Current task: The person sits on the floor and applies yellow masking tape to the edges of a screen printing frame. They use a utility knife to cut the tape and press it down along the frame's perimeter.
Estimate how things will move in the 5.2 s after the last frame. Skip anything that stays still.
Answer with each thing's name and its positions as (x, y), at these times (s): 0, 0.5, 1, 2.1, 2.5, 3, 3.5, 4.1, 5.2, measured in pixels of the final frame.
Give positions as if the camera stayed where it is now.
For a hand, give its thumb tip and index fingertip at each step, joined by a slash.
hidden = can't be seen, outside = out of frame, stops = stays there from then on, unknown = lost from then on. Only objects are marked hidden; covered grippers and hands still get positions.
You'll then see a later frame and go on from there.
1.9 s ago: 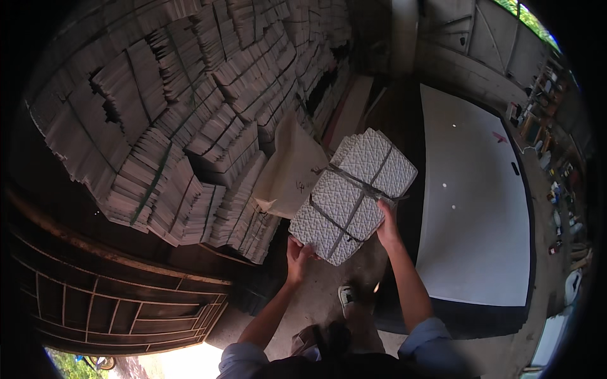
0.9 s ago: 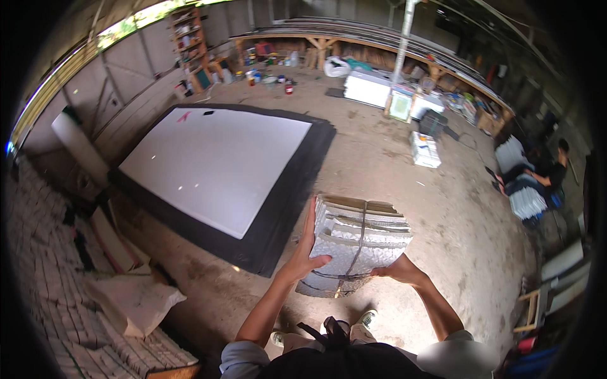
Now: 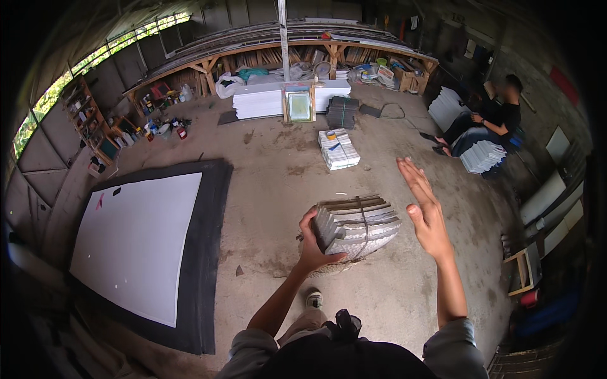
small tied bundle of white textured foam sheets: (353, 230) (372, 157) (393, 115) (364, 71) (371, 77) (380, 99) (371, 128) (368, 138) (384, 135)
left hand: (346, 255)/(313, 212) (376, 171)/(353, 139) (395, 124)/(375, 104) (369, 67)/(351, 74) (380, 76)/(368, 78) (385, 96)/(378, 103) (372, 125)/(369, 135) (369, 140)/(366, 145) (381, 136)/(382, 142)
right hand: (395, 213)/(401, 164) (373, 147)/(373, 127) (402, 115)/(399, 99) (375, 65)/(360, 65) (373, 69)/(363, 69) (378, 91)/(372, 93) (364, 122)/(362, 123) (362, 133)/(360, 132) (377, 130)/(371, 128)

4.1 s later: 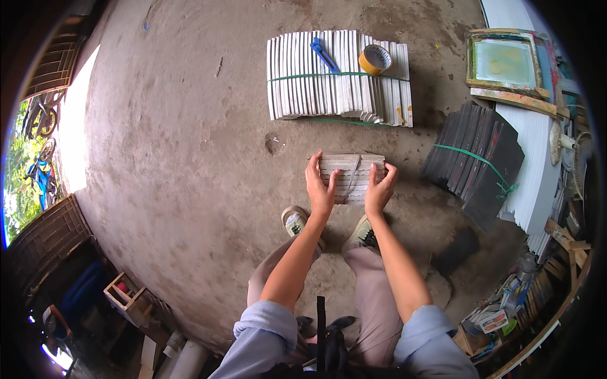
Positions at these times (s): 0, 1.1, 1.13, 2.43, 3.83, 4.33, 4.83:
small tied bundle of white textured foam sheets: (352, 177) (351, 234) (353, 235) (349, 185) stops
roll of yellow-brown tape: (375, 60) (375, 60) (375, 60) (375, 60) (375, 60) (335, 32) (291, 64)
left hand: (336, 170)/(317, 153) (334, 219)/(323, 214) (336, 217)/(324, 214) (231, 130)/(231, 122) (276, 81)/(253, 85) (254, 90)/(237, 82) (248, 99)/(249, 84)
right hand: (373, 164)/(385, 164) (371, 223)/(391, 208) (371, 222)/(391, 207) (446, 103)/(441, 95) (382, 63)/(390, 38) (345, 48)/(342, 31) (313, 72)/(305, 71)

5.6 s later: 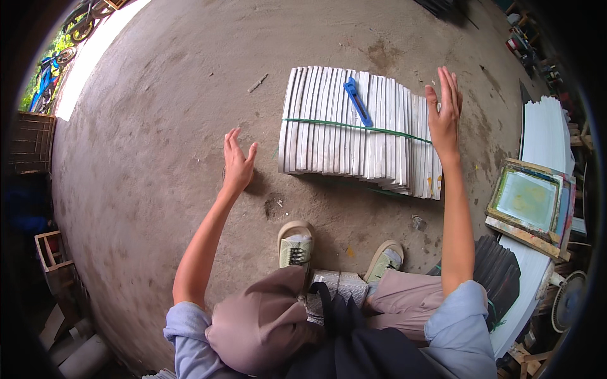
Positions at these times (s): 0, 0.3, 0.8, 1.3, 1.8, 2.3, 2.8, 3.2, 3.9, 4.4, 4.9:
large white sheet bundle with green strap: (358, 131) (358, 131) (358, 131) (358, 131) (358, 131) (358, 131) (360, 135) (378, 104) (386, 114) (378, 113) (383, 115)
roll of yellow-brown tape: (258, 167) (237, 175) stops
blue utility knife: (358, 102) (358, 102) (358, 102) (358, 102) (338, 96) (239, 171) (236, 175) stops
left hand: (258, 145)/(238, 131) (293, 131)/(266, 116) (299, 133)/(274, 118) (304, 129)/(283, 105) (311, 123)/(317, 109) (244, 178)/(235, 167) (297, 108)/(278, 109) (266, 94)/(259, 96) (312, 108)/(275, 100) (269, 91)/(272, 98) (272, 85)/(275, 75)
right hand: (423, 91)/(440, 70) (409, 93)/(439, 61) (352, 143)/(375, 115) (367, 146)/(392, 123) (376, 148)/(396, 128) (395, 140)/(409, 125) (432, 127)/(431, 137) (485, 146)/(478, 145) (388, 83)/(414, 62) (282, 83)/(303, 48) (383, 89)/(405, 70)

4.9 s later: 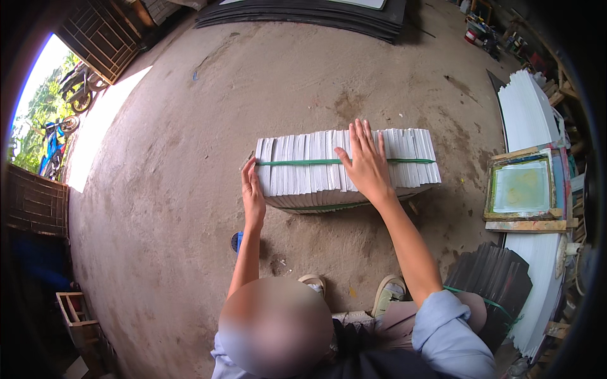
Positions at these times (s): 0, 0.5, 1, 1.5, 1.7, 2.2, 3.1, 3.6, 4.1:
large white sheet bundle with green strap: (345, 171) (337, 169) (343, 166) (341, 192) (333, 192) (339, 182) stops
wooden screen printing frame with yellow-green mesh: (521, 187) (521, 187) (521, 187) (521, 187) (521, 187) (521, 187) (521, 187) (523, 189) (518, 174)
left hand: (250, 169)/(252, 157) (243, 179)/(239, 167) (270, 180)/(251, 181) (297, 194)/(262, 188) (296, 192)/(260, 187) (298, 199)/(263, 183) (491, 229)/(488, 195) (520, 210)/(522, 202) (517, 216)/(522, 194)
right hand: (340, 148)/(356, 123) (433, 150)/(438, 141) (436, 160)/(429, 166) (397, 173)/(413, 172) (369, 175)/(389, 156) (323, 202)/(335, 175) (537, 276)/(537, 266) (544, 213)/(554, 213) (543, 194)/(550, 194)

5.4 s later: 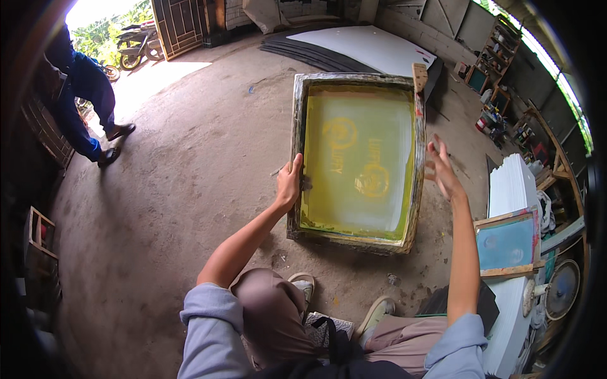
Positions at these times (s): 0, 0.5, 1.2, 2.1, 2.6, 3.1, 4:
roll of yellow-brown tape: (255, 235) (255, 235) (255, 235) (255, 235) (255, 235) (256, 225) (355, 189)
blue utility knife: (253, 236) (253, 236) (253, 236) (253, 236) (265, 207) (414, 218) (418, 231)
wooden screen printing frame with yellow-green mesh: (358, 163) (341, 203) (338, 204) (343, 196) stops
left hand: (299, 156)/(303, 169) (311, 197)/(301, 189) (308, 210)/(297, 191) (235, 251)/(232, 244) (223, 252)/(221, 246) (265, 236)/(261, 231) (327, 162)/(343, 176)
right hand: (431, 146)/(434, 141) (382, 222)/(391, 217) (373, 221)/(381, 208) (273, 238)/(268, 233) (271, 216)/(278, 209) (406, 219)/(415, 223) (394, 170)/(360, 164)

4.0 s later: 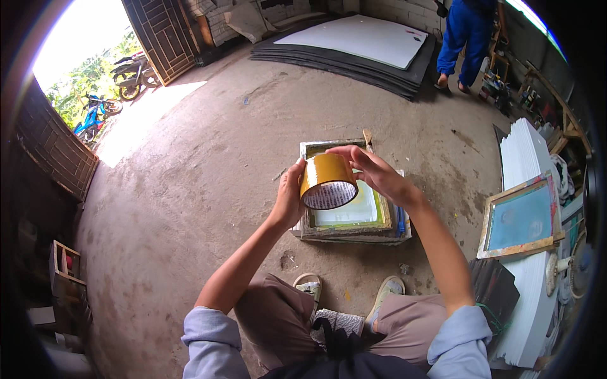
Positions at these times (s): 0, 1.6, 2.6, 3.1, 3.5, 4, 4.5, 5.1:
roll of yellow-brown tape: (328, 181) (353, 223) (355, 238) (350, 230) (351, 235) (351, 238) (360, 237) (372, 236)
left hand: (295, 158)/(315, 170) (330, 241)/(334, 198) (337, 260)/(345, 219) (330, 253)/(331, 212) (335, 257)/(339, 227) (338, 261)/(334, 232) (340, 265)/(346, 235) (363, 263)/(363, 233)
right hand: (357, 155)/(330, 155) (361, 253)/(368, 202) (355, 254)/(356, 223) (357, 255)/(362, 216) (374, 259)/(364, 213) (369, 265)/(363, 219) (387, 242)/(370, 212) (369, 218)/(371, 215)

